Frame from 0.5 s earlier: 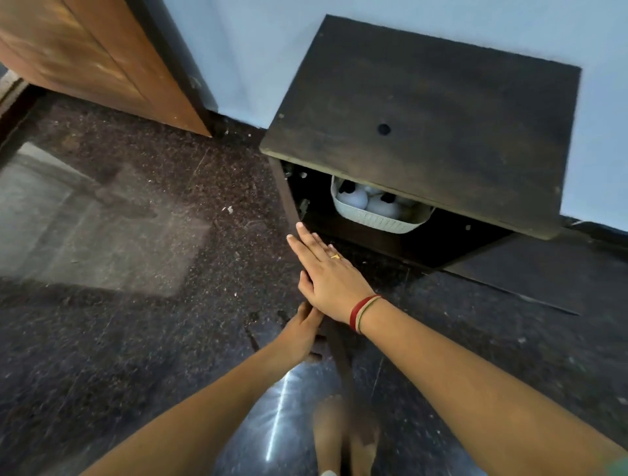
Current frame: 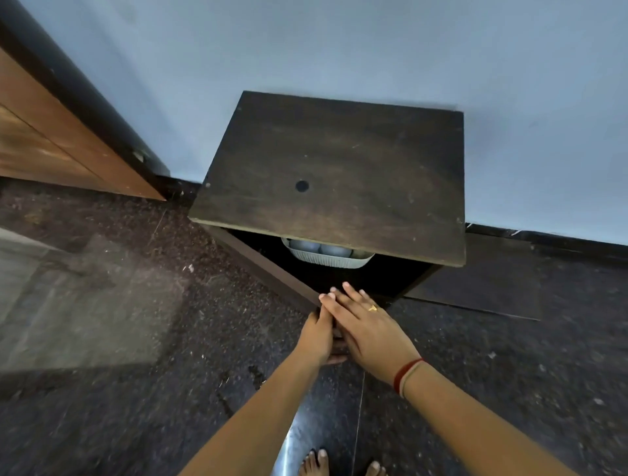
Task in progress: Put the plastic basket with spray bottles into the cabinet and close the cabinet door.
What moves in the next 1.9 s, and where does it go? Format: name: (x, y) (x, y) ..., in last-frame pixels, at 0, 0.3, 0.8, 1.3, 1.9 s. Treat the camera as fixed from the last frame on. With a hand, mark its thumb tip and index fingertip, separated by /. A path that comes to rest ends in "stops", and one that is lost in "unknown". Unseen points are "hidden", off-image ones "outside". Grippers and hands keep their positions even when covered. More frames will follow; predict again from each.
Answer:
dark wooden cabinet door: (270, 278) (283, 271) (290, 260) (300, 256) (299, 256)
left hand: (328, 295)/(339, 308) (335, 278)/(350, 291) (348, 252)/(352, 258) (364, 262)/(350, 260) (398, 235)/(399, 169)
right hand: (340, 321)/(323, 292) (374, 331)/(349, 288) (384, 273)/(356, 246) (393, 263)/(369, 215) (396, 231)/(418, 181)

